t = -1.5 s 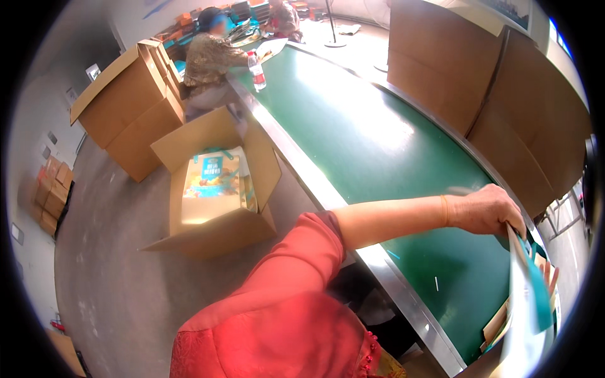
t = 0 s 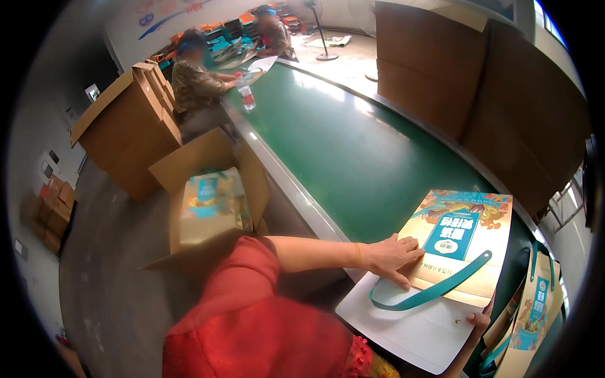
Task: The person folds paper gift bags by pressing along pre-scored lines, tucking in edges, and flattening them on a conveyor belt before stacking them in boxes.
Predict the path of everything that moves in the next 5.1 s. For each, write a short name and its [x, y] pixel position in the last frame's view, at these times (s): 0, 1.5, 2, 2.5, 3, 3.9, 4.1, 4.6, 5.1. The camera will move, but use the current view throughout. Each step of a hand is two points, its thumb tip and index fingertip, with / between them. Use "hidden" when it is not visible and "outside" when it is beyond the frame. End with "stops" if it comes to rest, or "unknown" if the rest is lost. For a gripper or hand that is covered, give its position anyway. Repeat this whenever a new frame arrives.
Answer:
gold paper gift bag with teal handles: [440, 269] [451, 244] [453, 248] [479, 210] [447, 231] [450, 243] [448, 245] [452, 234] [453, 223]
left hand: [404, 285]/[421, 254] [397, 229]/[411, 221] [397, 243]/[402, 234] [383, 245]/[388, 234] [389, 253]/[396, 244] [392, 252]/[399, 252] [393, 255]/[397, 255] [402, 255]/[400, 250] [425, 282]/[422, 279]
right hand: [472, 316]/[486, 273] [465, 283]/[472, 273] [469, 287]/[479, 282] [558, 157]/[570, 156] [475, 242]/[483, 232] [440, 312]/[443, 306] [440, 307]/[440, 302] [442, 299]/[443, 303] [442, 293]/[446, 301]

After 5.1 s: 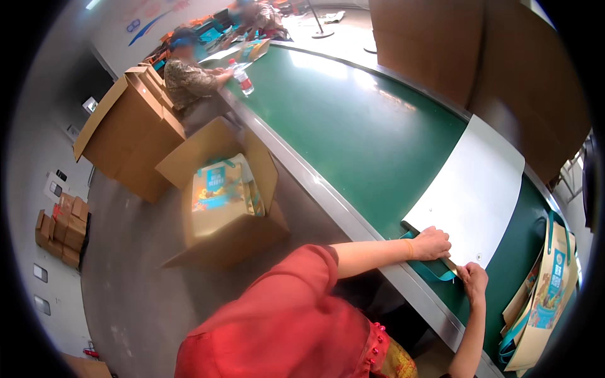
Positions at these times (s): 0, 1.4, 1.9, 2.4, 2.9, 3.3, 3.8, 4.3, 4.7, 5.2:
gold paper gift bag with teal handles: [471, 194] [474, 192] [474, 200] [478, 199] [466, 204] [462, 202] [459, 202] [458, 205] [461, 202] [465, 192]
left hand: [445, 257]/[441, 254] [436, 229]/[442, 211] [425, 244]/[429, 243] [425, 244]/[427, 241] [420, 252]/[423, 251] [426, 241]/[426, 236] [432, 226]/[429, 225] [429, 231]/[436, 213] [437, 249]/[445, 227] [428, 257]/[438, 249]
right hand: [463, 268]/[466, 276] [455, 264]/[461, 248] [454, 258]/[461, 243] [450, 273]/[463, 257] [454, 278]/[456, 271] [456, 267]/[457, 261] [460, 250]/[465, 246] [445, 248]/[461, 231] [442, 249]/[459, 232] [446, 245]/[461, 229]

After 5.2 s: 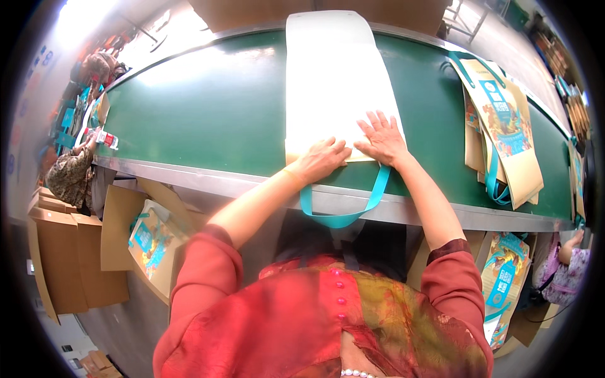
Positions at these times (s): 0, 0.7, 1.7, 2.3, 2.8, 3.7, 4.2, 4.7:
gold paper gift bag with teal handles: [338, 87] [335, 81] [345, 127] [351, 104] [352, 104] [351, 104] [352, 101] [360, 62]
left hand: [345, 166]/[349, 153] [334, 152]/[340, 146] [330, 103]/[336, 90] [301, 131]/[298, 126] [305, 136]/[293, 121] [342, 148]/[331, 119] [340, 151]/[329, 121] [305, 147]/[311, 140]
right hand: [357, 144]/[362, 120] [374, 130]/[375, 117] [398, 167]/[394, 160] [395, 135]/[396, 142] [393, 134]/[412, 107] [389, 107]/[406, 96] [400, 74]/[396, 77] [384, 112]/[382, 108]

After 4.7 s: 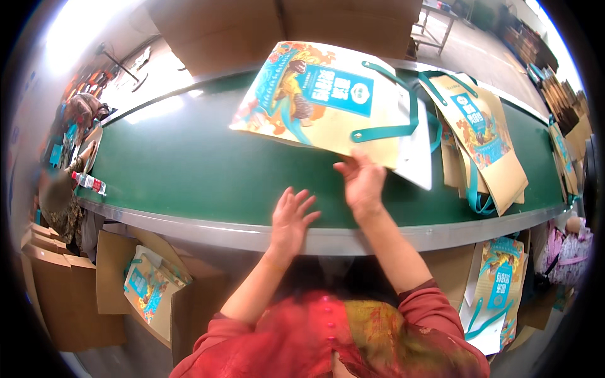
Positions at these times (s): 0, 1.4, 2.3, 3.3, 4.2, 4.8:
gold paper gift bag with teal handles: [331, 102] [328, 122] [326, 125] [327, 125] [328, 127] [321, 151]
left hand: [286, 192]/[291, 184] [317, 201]/[321, 195] [317, 186]/[309, 179] [324, 182]/[321, 167] [321, 193]/[326, 184] [303, 223]/[309, 217]
right hand: [359, 149]/[357, 144] [390, 192]/[388, 181] [351, 183]/[361, 183] [354, 178]/[351, 159] [360, 190]/[359, 178] [356, 218]/[356, 213]

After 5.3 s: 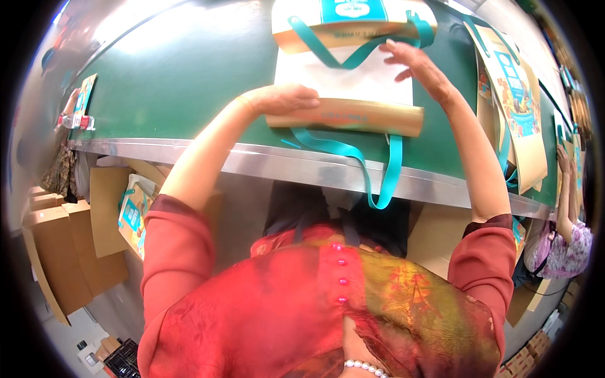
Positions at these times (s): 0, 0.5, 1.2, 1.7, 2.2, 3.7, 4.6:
gold paper gift bag with teal handles: [348, 43] [345, 52] [342, 53] [341, 48] [343, 48] [366, 45] [366, 58]
left hand: [319, 104]/[311, 108] [317, 100]/[317, 100] [329, 118]/[323, 92] [334, 119]/[324, 90] [336, 122]/[337, 113] [373, 9]/[361, 8] [369, 23]/[357, 17]
right hand: [387, 53]/[380, 51] [381, 106]/[380, 105] [373, 120]/[375, 98] [359, 122]/[362, 95] [360, 79]/[360, 51] [409, 100]/[412, 110] [383, 83]/[400, 52]

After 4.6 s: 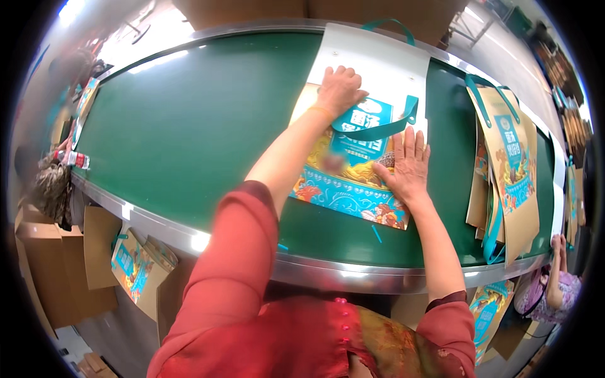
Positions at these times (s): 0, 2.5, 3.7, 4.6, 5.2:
gold paper gift bag with teal handles: [361, 137] [522, 258] [490, 325] stops
gold paper gift bag with teal handles: [512, 163] [512, 163] [512, 163] [507, 164] [526, 155]
left hand: [367, 96]/[356, 88] [259, 129]/[272, 127] [304, 183]/[303, 181] [313, 194]/[311, 190] [326, 193]/[324, 186]
right hand: [377, 166]/[398, 132] [518, 330]/[525, 326] [465, 317]/[461, 308] [506, 232]/[509, 239] [536, 207]/[536, 199]

